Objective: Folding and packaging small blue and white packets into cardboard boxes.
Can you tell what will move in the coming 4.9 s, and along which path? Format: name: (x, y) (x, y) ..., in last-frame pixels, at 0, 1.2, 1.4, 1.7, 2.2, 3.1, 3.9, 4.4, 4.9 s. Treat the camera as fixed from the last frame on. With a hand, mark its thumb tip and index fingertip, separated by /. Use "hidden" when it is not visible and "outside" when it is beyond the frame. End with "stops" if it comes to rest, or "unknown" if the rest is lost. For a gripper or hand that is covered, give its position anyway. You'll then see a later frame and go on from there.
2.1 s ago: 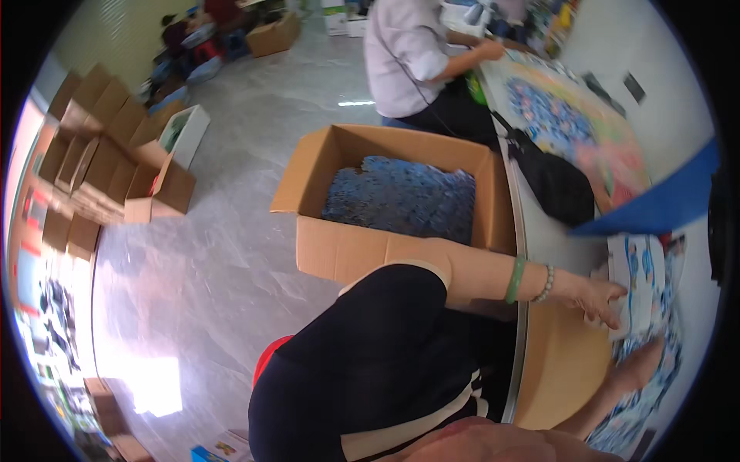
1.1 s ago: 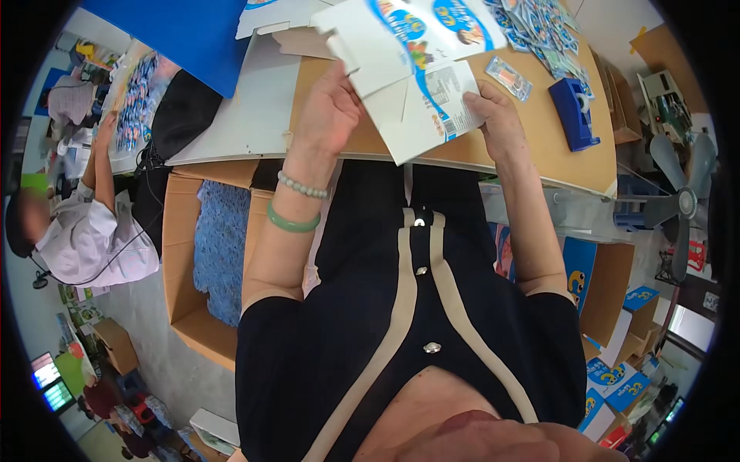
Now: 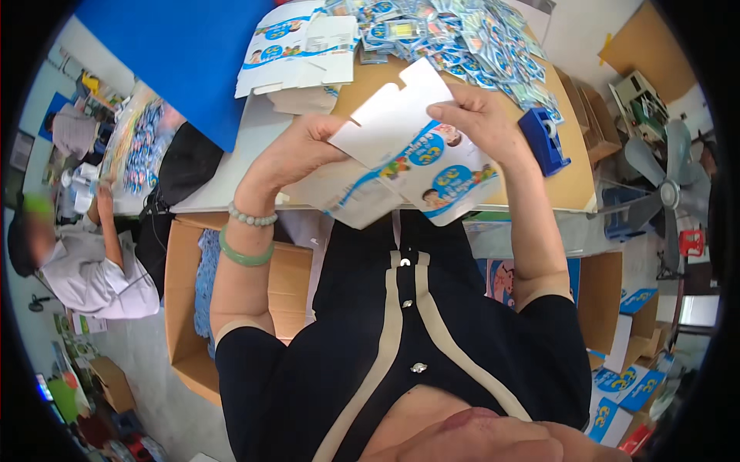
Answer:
white and blue printed carton: (395, 156) (426, 195) (450, 166) (416, 72) (392, 124) (377, 117) (381, 144) (398, 145) (396, 152)
left hand: (349, 152)/(364, 135) (384, 124)/(387, 110) (397, 130)/(394, 101) (335, 112)/(333, 112) (352, 157)/(346, 142) (382, 152)/(392, 135) (392, 192)/(398, 184) (353, 175)/(351, 157) (366, 140)/(368, 120)
right hand: (433, 106)/(429, 97) (436, 194)/(432, 176) (433, 182)/(446, 167) (434, 141)/(444, 129) (417, 152)/(419, 143) (419, 159)/(415, 142) (442, 132)/(442, 110) (425, 151)/(425, 124) (425, 155)/(413, 132)

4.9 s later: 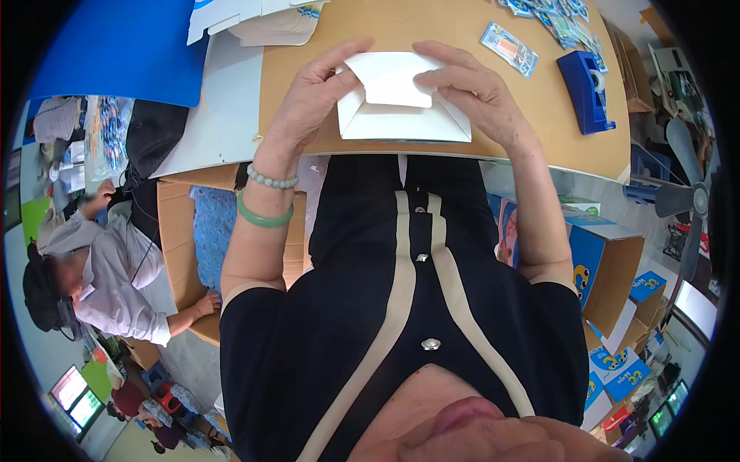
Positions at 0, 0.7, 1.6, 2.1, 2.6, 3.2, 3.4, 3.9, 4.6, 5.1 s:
white and blue printed carton: (400, 98) (403, 106) (282, 114) (231, 80) (210, 78) stops
blue tape dispenser: (586, 91) (586, 91) (586, 91) (586, 91) (586, 91) (586, 91) (598, 107) (610, 135) stops
stack of blue and white packets: (510, 49) (510, 49) (510, 49) (510, 49) (498, 43) (400, 62) (391, 64) (393, 72) (365, 94) (359, 104)
blue and white packet: hidden hidden hidden hidden hidden hidden hidden hidden (383, 48) (370, 58)
left hand: (359, 71)/(363, 44) (367, 59)/(364, 46) (341, 196)/(347, 188) (243, 128)/(209, 111) (299, 156)/(293, 148) (401, 101)/(404, 71) (394, 100)/(387, 70) (403, 105)/(388, 62) (381, 123)/(368, 93) (373, 150)/(369, 116)
right hand: (441, 93)/(426, 62) (428, 91)/(413, 47) (349, 83)/(333, 56) (287, 65)/(292, 54) (483, 52)/(503, 34) (504, 32)/(529, 17) (533, 45)/(565, 43) (561, 17)/(582, 27) (471, 51)/(475, 36) (386, 43)/(376, 28)

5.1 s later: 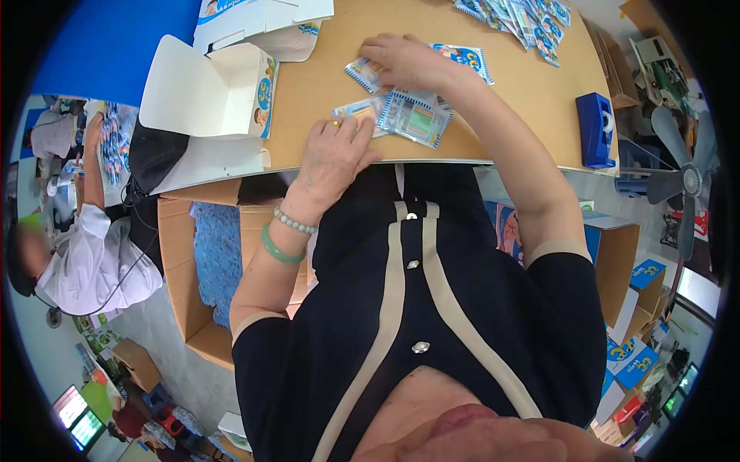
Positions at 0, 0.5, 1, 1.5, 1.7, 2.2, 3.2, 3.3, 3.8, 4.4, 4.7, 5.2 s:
stack of blue and white packets: (358, 115) (323, 119) (328, 109) (321, 132) (319, 135) (324, 135) (339, 117) (343, 114) (348, 114) (343, 113) (351, 93) (362, 104)
blue and white packet: (367, 73) (396, 40) (353, 90) hidden hidden hidden hidden hidden hidden hidden hidden hidden
blue and white packet: (421, 80) (421, 80) (421, 80) (419, 78) (440, 45) hidden hidden hidden hidden hidden hidden hidden
blue and white packet: hidden hidden hidden hidden (428, 89) (427, 109) hidden hidden hidden hidden hidden hidden
blue and white packet: (462, 61) (462, 61) (462, 61) (462, 61) (462, 61) (462, 61) (462, 61) (462, 61) (449, 57) (424, 41) hidden hidden
left hand: (373, 160)/(368, 127) (328, 137)/(320, 125) (341, 109)/(341, 99) (320, 113)/(326, 109) (316, 117)/(322, 112) (322, 116)/(328, 112) (336, 103)/(339, 96) (335, 103)/(341, 97) (340, 104)/(344, 97) (338, 100)/(340, 94) (352, 91)/(342, 93) (361, 101)/(345, 96)
right hand: (380, 58)/(370, 44) (402, 33)/(399, 25) (364, 94)/(364, 87) (445, 76)/(422, 61) (452, 62)/(441, 44) (425, 109)/(428, 96) (390, 95)/(390, 70) (413, 85)/(408, 61) (462, 55)/(456, 37) (433, 56)/(430, 44) (368, 100)/(371, 84) (463, 58)/(463, 36)

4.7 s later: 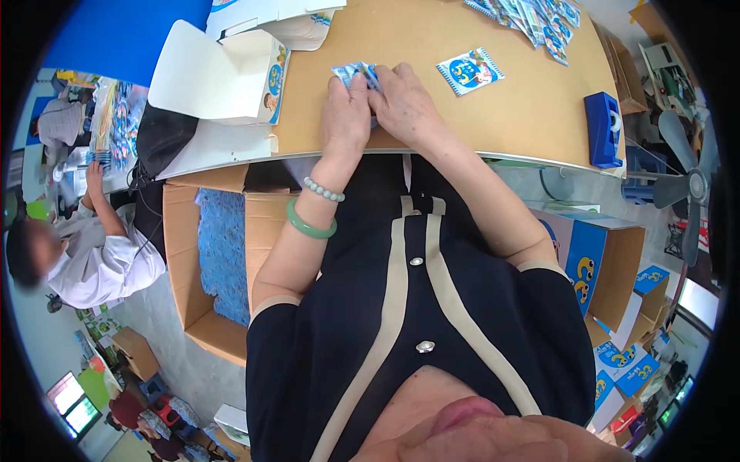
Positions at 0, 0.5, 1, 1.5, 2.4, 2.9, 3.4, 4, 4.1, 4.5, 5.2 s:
stack of blue and white packets: (357, 83) (363, 100) (367, 96) (368, 95) (380, 76) (379, 67) (384, 77) (386, 73) stops
blue and white packet: (469, 72) (469, 72) (469, 72) (448, 57) hidden hidden hidden hidden hidden hidden hidden
blue and white packet: hidden hidden hidden hidden hidden hidden hidden (515, 35) (517, 35) (460, 50) (412, 68)
left hand: (359, 85)/(349, 86) (367, 94)/(352, 89) (370, 91)/(353, 85) (370, 88)/(353, 86) (380, 67)/(355, 71) (395, 64)/(366, 61) (385, 76)/(360, 66) (387, 76)/(363, 63) (387, 76)/(362, 63) (391, 73)/(361, 66) (385, 68)/(360, 68)
right hand: (374, 92)/(378, 77) (469, 54)/(469, 32) (539, 62)/(534, 49) (464, 71)/(460, 63) (405, 94)/(406, 73) (405, 105)/(403, 80) (526, 35)/(528, 31) (519, 45)/(526, 41) (509, 40)/(519, 35) (470, 56)/(465, 43) (418, 72)/(426, 62)

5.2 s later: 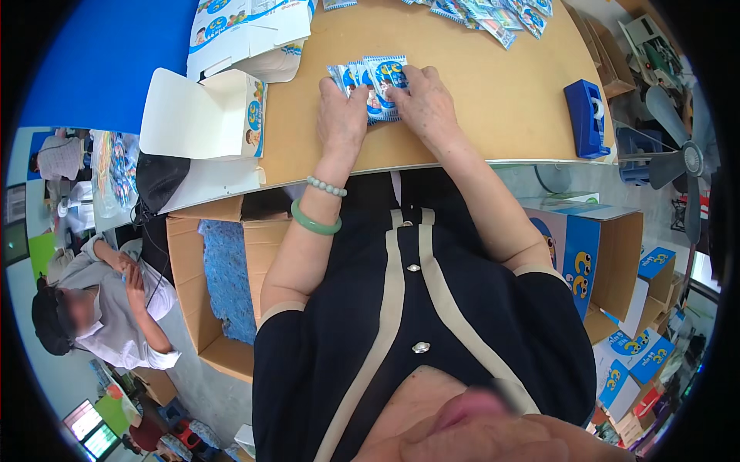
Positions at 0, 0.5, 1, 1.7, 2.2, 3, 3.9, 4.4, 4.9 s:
blue and white packet: hidden hidden hidden hidden hidden hidden (465, 30) (451, 86) hidden
left hand: (362, 87)/(339, 89) (373, 88)/(343, 82) (370, 92)/(342, 81) (374, 90)/(345, 84) (377, 90)/(345, 87) (385, 84)/(349, 81) (380, 96)/(345, 87) stops
right hand: (394, 87)/(402, 76) (386, 99)/(384, 97) (487, 38)/(487, 28) (512, 41)/(511, 37) (444, 54)/(438, 37) (398, 94)/(395, 82) (475, 34)/(483, 33) (481, 70)/(485, 55) (475, 20)/(468, 1)

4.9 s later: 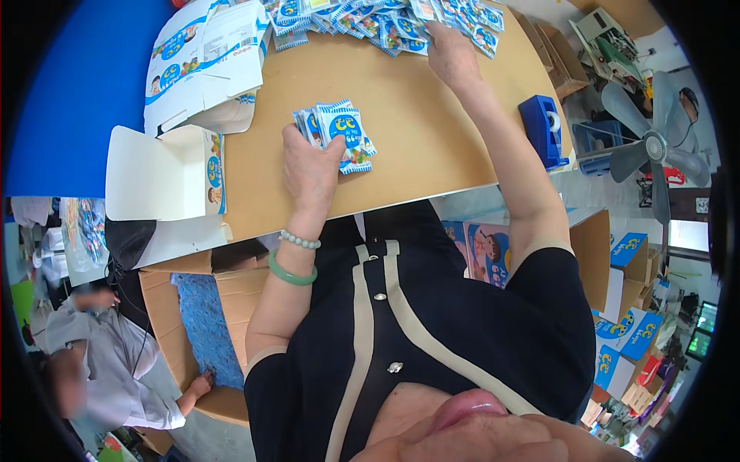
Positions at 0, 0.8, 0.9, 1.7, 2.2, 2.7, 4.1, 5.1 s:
stack of blue and white packets: (336, 136) (336, 135) (336, 133) (337, 134) (333, 128) (344, 125) (335, 124) (242, 145)
left hand: (338, 138)/(304, 138) (339, 136)/(304, 135) (339, 136)/(304, 135) (338, 137)/(303, 135) (345, 131)/(306, 133) (339, 116)/(332, 131) (321, 128)/(301, 126) (236, 141)/(234, 141)
right hand: (425, 47)/(418, 28) (432, 128)/(422, 104) (435, 125)/(432, 105) (425, 120)/(418, 98) (361, 125)/(374, 114) (350, 136)/(374, 128) (353, 128)/(351, 115) (239, 140)/(249, 135)

